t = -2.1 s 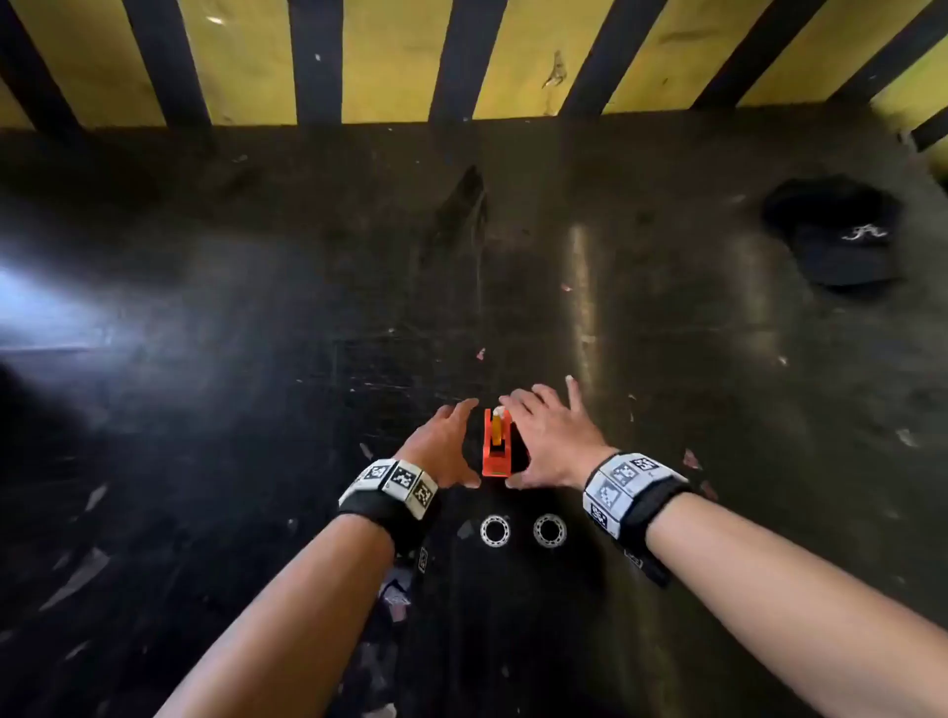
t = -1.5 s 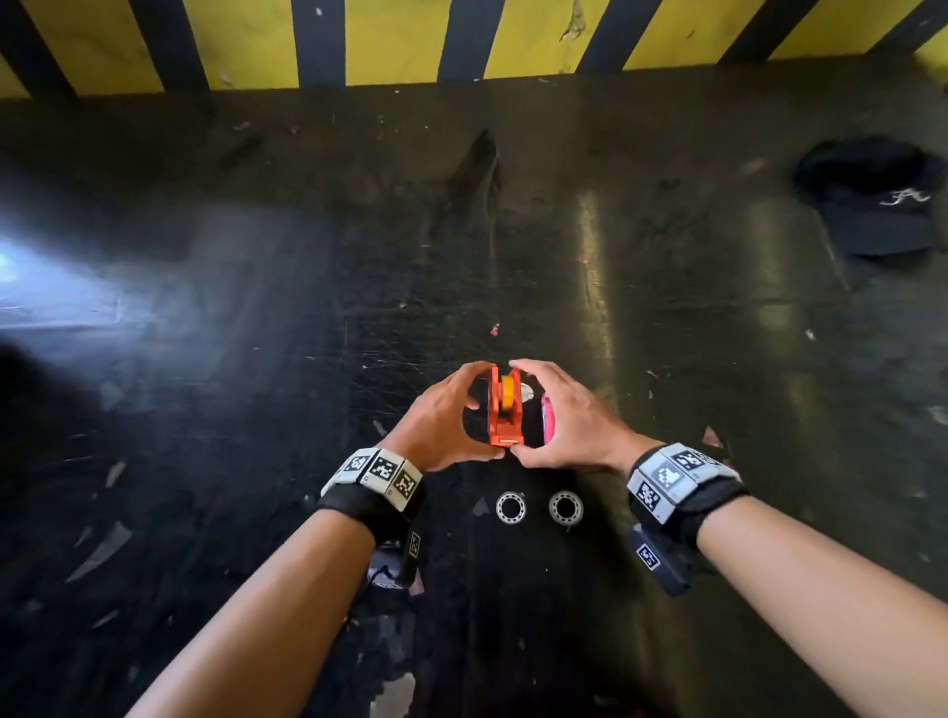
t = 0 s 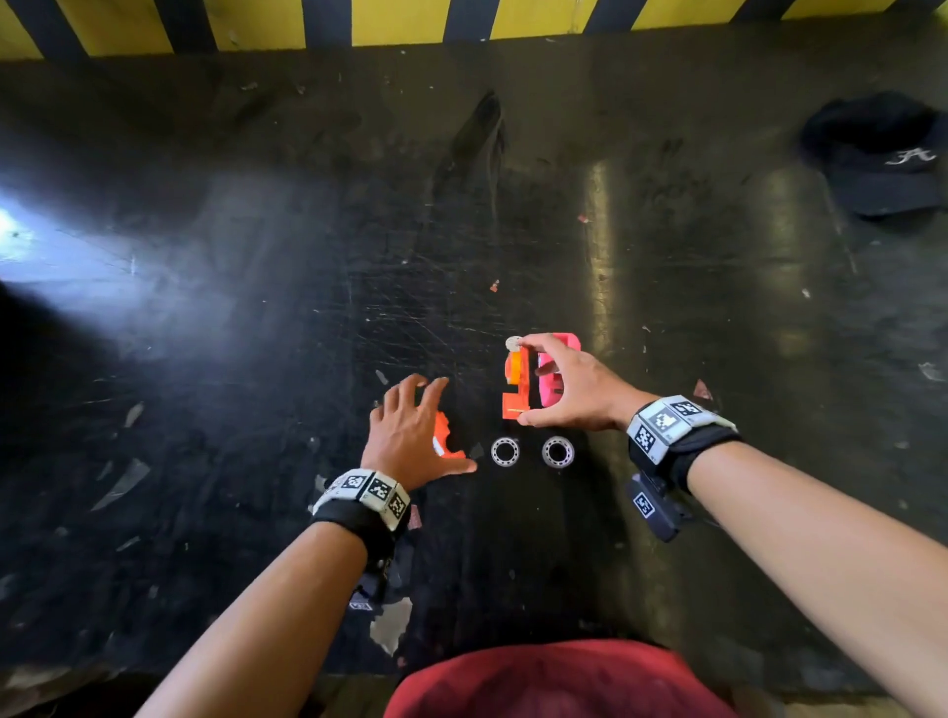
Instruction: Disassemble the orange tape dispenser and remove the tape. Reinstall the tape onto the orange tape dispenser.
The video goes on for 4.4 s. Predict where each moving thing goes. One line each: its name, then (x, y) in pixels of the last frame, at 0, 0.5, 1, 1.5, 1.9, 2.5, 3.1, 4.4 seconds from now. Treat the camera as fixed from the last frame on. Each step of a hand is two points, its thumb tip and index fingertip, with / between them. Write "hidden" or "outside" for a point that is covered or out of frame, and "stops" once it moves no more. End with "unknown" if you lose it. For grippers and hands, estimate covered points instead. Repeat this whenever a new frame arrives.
orange tape dispenser body: (517, 385) (538, 378) (528, 383) (533, 393) (537, 391) (534, 383) stops
orange dispenser side cover: (443, 437) (455, 446) (455, 446) (455, 446) (455, 446) (455, 446) (455, 446) (524, 378)
yellow tape roll: (512, 367) (534, 358) (519, 361) (485, 487) (482, 487) stops
clear tape roll: (505, 452) (505, 452) (505, 452) (505, 452) (504, 450) (515, 362) (525, 363) (533, 356)
left hand: (473, 464)/(442, 384) (525, 460)/(494, 422) (517, 372)/(511, 357) (499, 489)/(474, 458) (519, 454)/(497, 427) (513, 384)/(510, 350) (489, 379)/(480, 342) (505, 412)/(507, 332)
right hand: (521, 422)/(518, 346) (539, 413)/(541, 337) (533, 419)/(530, 343) (533, 432)/(535, 353) (539, 427)/(540, 350) (535, 422)/(537, 339) (532, 422)/(530, 348) (540, 408)/(539, 340)

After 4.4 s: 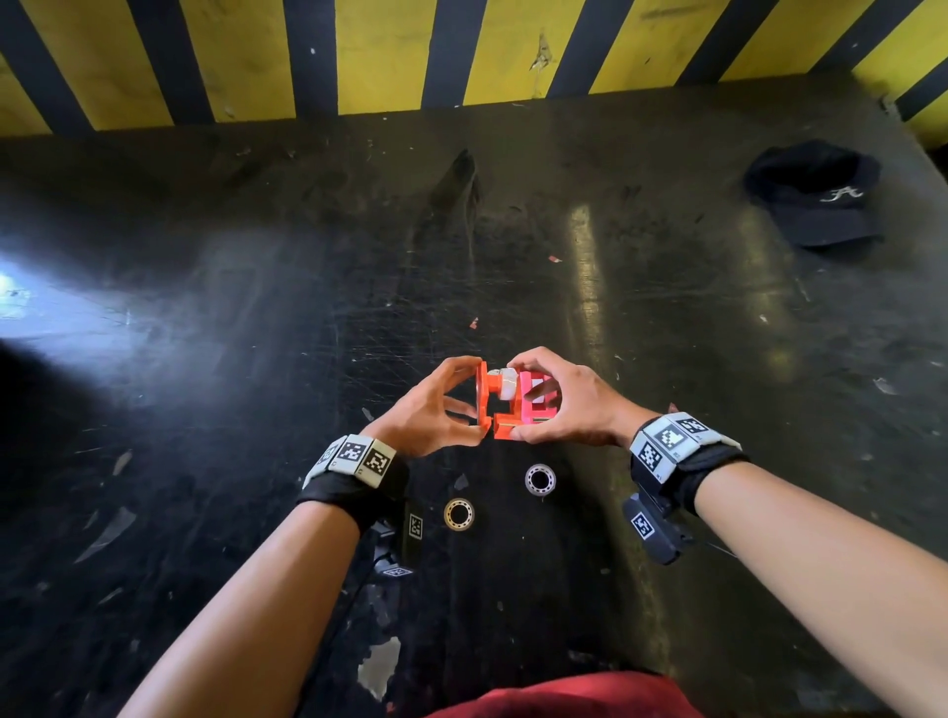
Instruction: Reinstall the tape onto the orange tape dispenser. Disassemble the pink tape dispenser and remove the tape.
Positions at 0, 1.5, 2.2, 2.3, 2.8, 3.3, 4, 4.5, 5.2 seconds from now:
orange tape dispenser body: (508, 407) (505, 412) (509, 418) (508, 416) (509, 413) (508, 413) (486, 392) (488, 403) (488, 403)
orange dispenser side cover: (484, 398) (493, 410) (496, 416) (495, 414) (496, 412) (493, 411) (476, 387) (477, 400) (477, 400)
clear tape roll: (508, 385) (502, 390) (507, 394) (506, 394) (509, 398) (504, 394) (485, 379) stops
clear tape roll: (538, 395) (538, 395) (538, 395) (538, 395) (538, 395) (538, 395) (538, 388) (537, 388) (523, 374)
left hand: (483, 439)/(483, 364) (503, 388)/(501, 379) (501, 430)/(499, 429) (501, 433)/(501, 432) (507, 448)/(511, 441) (512, 443)/(496, 363) (487, 430)/(485, 352) (497, 443)/(486, 358) (523, 395)/(522, 361)
right hand: (517, 435)/(514, 370) (505, 440)/(505, 377) (511, 440)/(509, 383) (510, 438)/(507, 382) (523, 449)/(511, 387) (518, 452)/(505, 380) (553, 438)/(542, 356) (542, 437)/(539, 357) (529, 435)/(529, 351)

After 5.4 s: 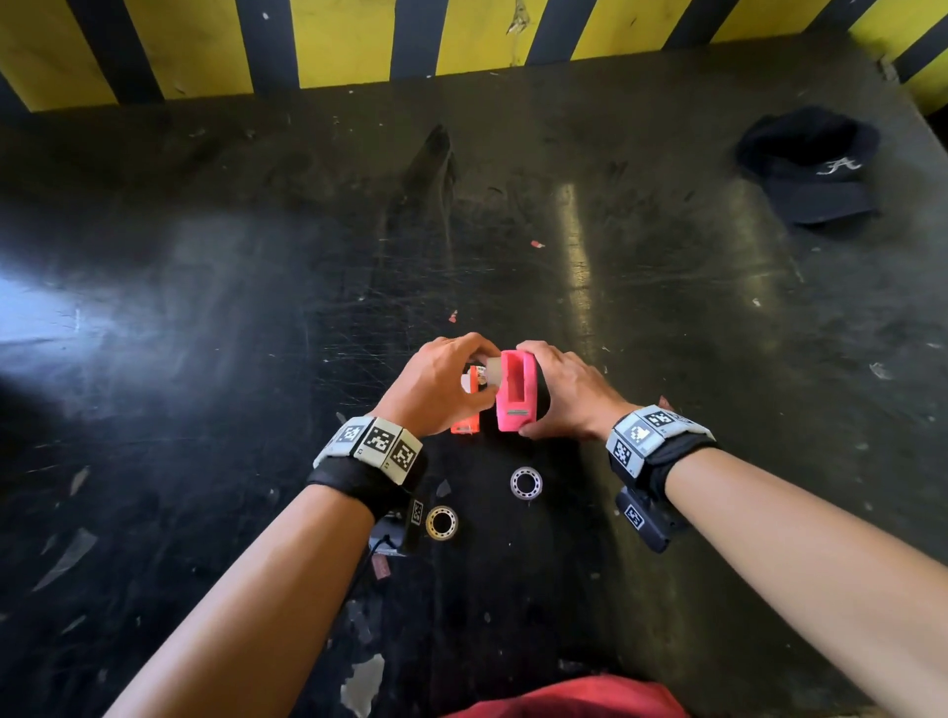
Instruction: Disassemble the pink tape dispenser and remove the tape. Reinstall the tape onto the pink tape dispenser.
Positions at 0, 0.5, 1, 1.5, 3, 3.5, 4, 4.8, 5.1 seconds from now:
clear tape roll: (526, 483) (526, 483) (526, 483) (526, 483) (503, 406) (509, 410) (506, 408) (507, 379) (507, 381)
clear tape roll: (492, 372) (475, 371) (476, 384) (473, 446) (490, 508) stops
small clear tape spool: (499, 373) (486, 374) (486, 384) (515, 398) (520, 405) (519, 410) (511, 408) hidden hidden
left hand: (492, 392)/(492, 361) (475, 395)/(474, 359) (477, 406)/(475, 372) (478, 461)/(472, 435) (499, 429)/(494, 394) (506, 433)/(502, 397) (501, 430)/(507, 393) (502, 406)/(503, 363) (503, 412)/(503, 361)
right hand: (520, 439)/(517, 353) (505, 395)/(508, 343) (490, 386)/(492, 378) (518, 403)/(528, 400) (525, 410)/(525, 401) (523, 415)/(522, 404) (533, 410)/(530, 372) (511, 434)/(508, 343) (507, 440)/(509, 343)

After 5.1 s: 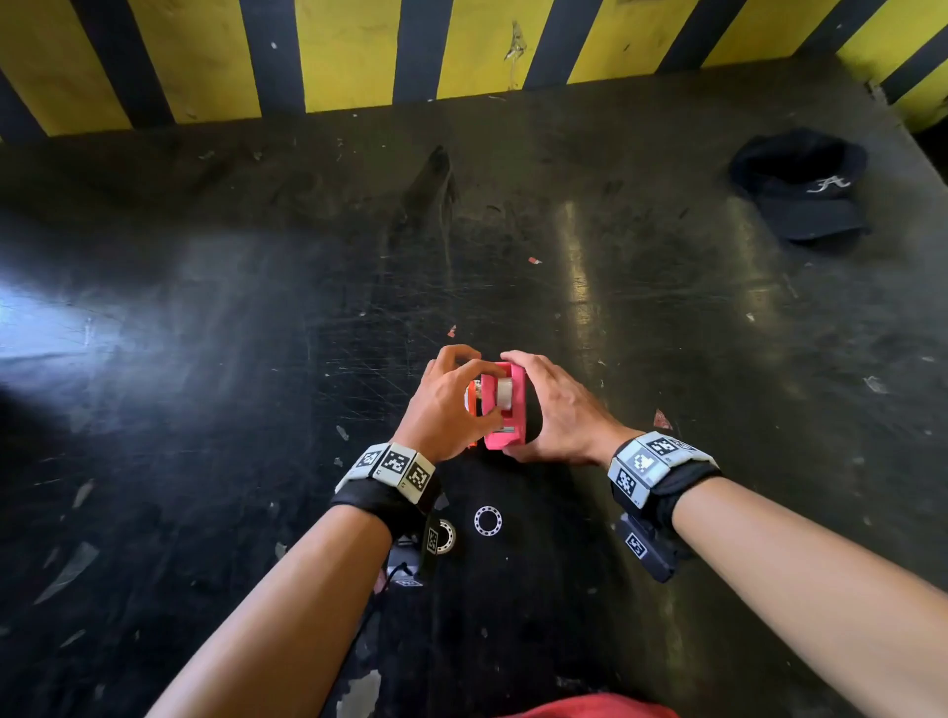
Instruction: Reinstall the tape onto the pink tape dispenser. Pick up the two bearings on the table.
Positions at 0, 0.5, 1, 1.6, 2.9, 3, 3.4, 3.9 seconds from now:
yellow tape roll: (438, 536) (438, 536) (438, 536) (438, 536) (438, 536) (438, 536) (436, 541) (384, 462)
clear tape roll: (487, 520) (487, 520) (487, 520) (487, 520) (487, 520) (487, 520) (486, 528) (451, 452)
left hand: (500, 425)/(500, 374) (500, 410)/(490, 380) (498, 410)/(498, 403) (493, 444)/(499, 440) (443, 543)/(443, 492) (441, 557)/(443, 503) (436, 556)/(438, 514) (390, 483)/(384, 444)
right hand: (504, 453)/(506, 357) (505, 451)/(505, 372) (505, 453)/(507, 379) (497, 458)/(505, 387) (476, 476)/(470, 438) (478, 521)/(467, 484) (493, 551)/(473, 525) (455, 469)/(437, 449)

